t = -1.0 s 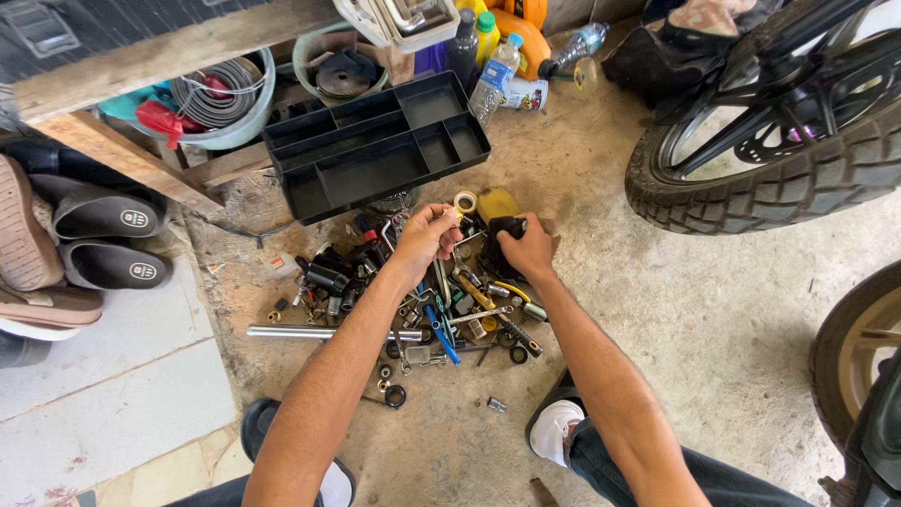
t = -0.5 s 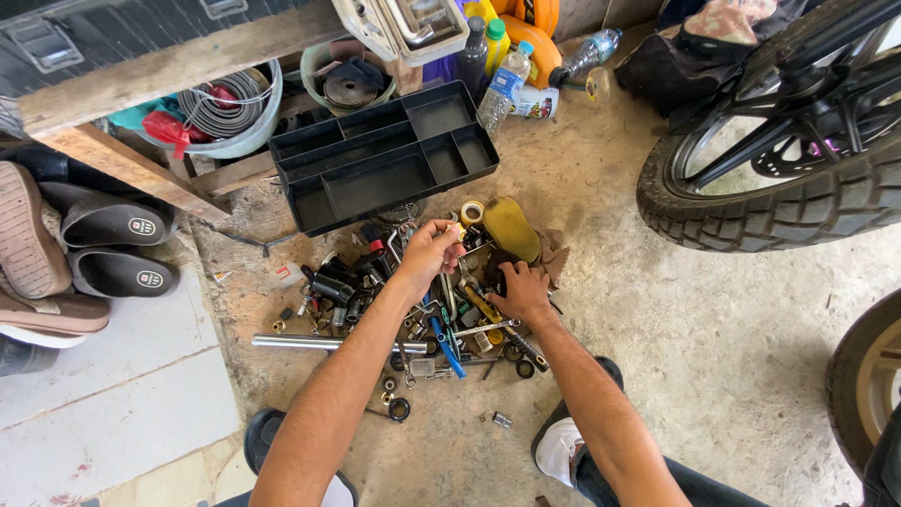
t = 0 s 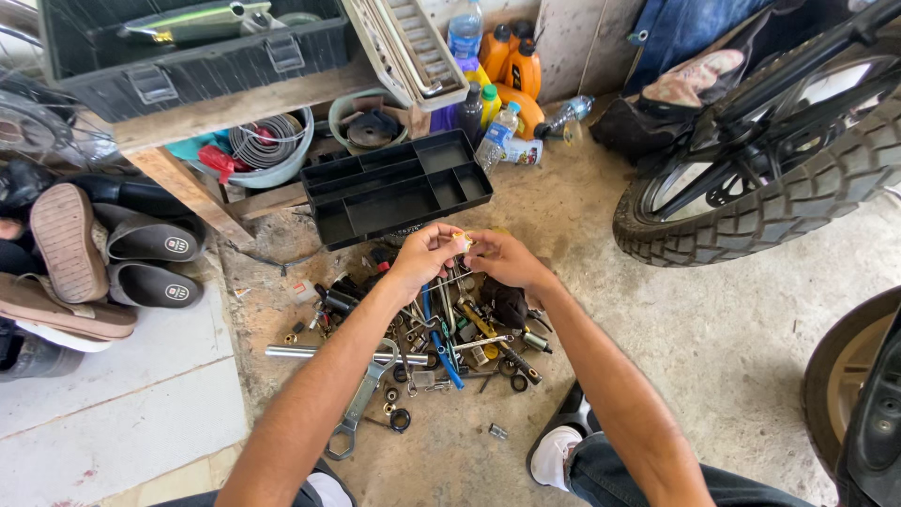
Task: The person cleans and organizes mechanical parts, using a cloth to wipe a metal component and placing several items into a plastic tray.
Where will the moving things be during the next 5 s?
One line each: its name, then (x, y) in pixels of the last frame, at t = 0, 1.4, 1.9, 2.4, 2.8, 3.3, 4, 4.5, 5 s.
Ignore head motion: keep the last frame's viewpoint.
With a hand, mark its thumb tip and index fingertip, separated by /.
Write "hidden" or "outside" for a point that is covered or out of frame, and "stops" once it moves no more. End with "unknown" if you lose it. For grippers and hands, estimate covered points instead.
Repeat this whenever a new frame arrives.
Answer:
small gold metal cap: (462, 242) (399, 220) (341, 190) (333, 200) stops
left hand: (464, 242)/(462, 239) (349, 197)/(346, 190) (318, 204)/(306, 190) (313, 211)/(300, 194) (314, 213)/(302, 200) (313, 208)/(301, 204) (352, 268)/(338, 277) (382, 324)/(376, 325) (390, 332)/(394, 323)
right hand: (467, 263)/(459, 237) (409, 221)/(413, 215) (345, 189)/(346, 181) (336, 200)/(337, 195) (339, 188)/(341, 182) (366, 200)/(366, 193) (425, 273)/(428, 267) (441, 318)/(444, 310) (455, 318)/(457, 310)

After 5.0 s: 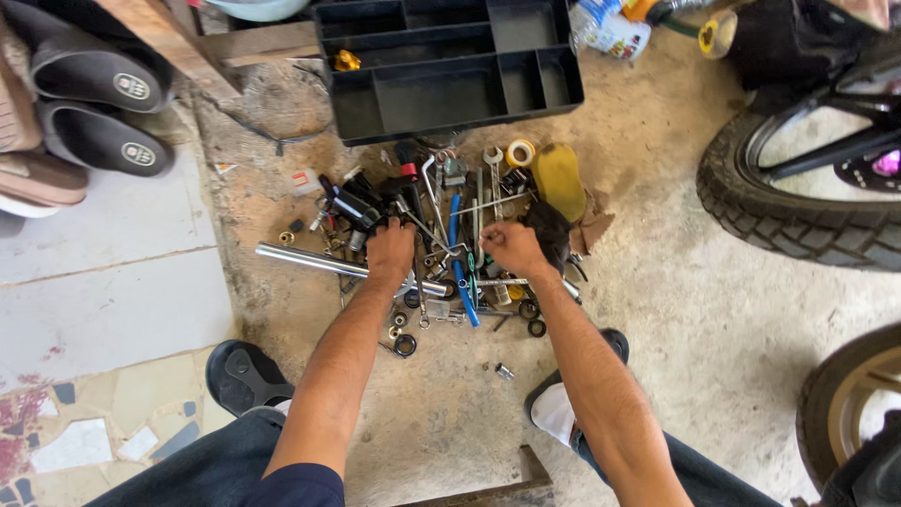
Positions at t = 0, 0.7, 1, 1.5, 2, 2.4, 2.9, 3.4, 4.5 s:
small silver metal fitting: hidden hidden (398, 212) (409, 200) (417, 178) (406, 185) (475, 259) (492, 266) (516, 281)
dirty green-handled toothbrush: (473, 253) (473, 253) (473, 263) (487, 265) (517, 209) (544, 193) (633, 363) (628, 346) (672, 398)
left hand: (402, 244)/(406, 233) (397, 248)/(400, 232) (408, 239)/(400, 234) (409, 203)/(409, 190) (420, 191)/(416, 164) (391, 199)/(420, 156) (455, 254)/(481, 256) (503, 268)/(522, 208) (517, 304)/(533, 255)
right hand: (483, 244)/(486, 234) (486, 271)/(491, 265) (462, 282)/(476, 270) (497, 277)/(496, 258) (529, 232)/(517, 230) (556, 241)/(525, 215) (659, 363)/(659, 343) (666, 347)/(662, 329) (705, 372)/(719, 382)

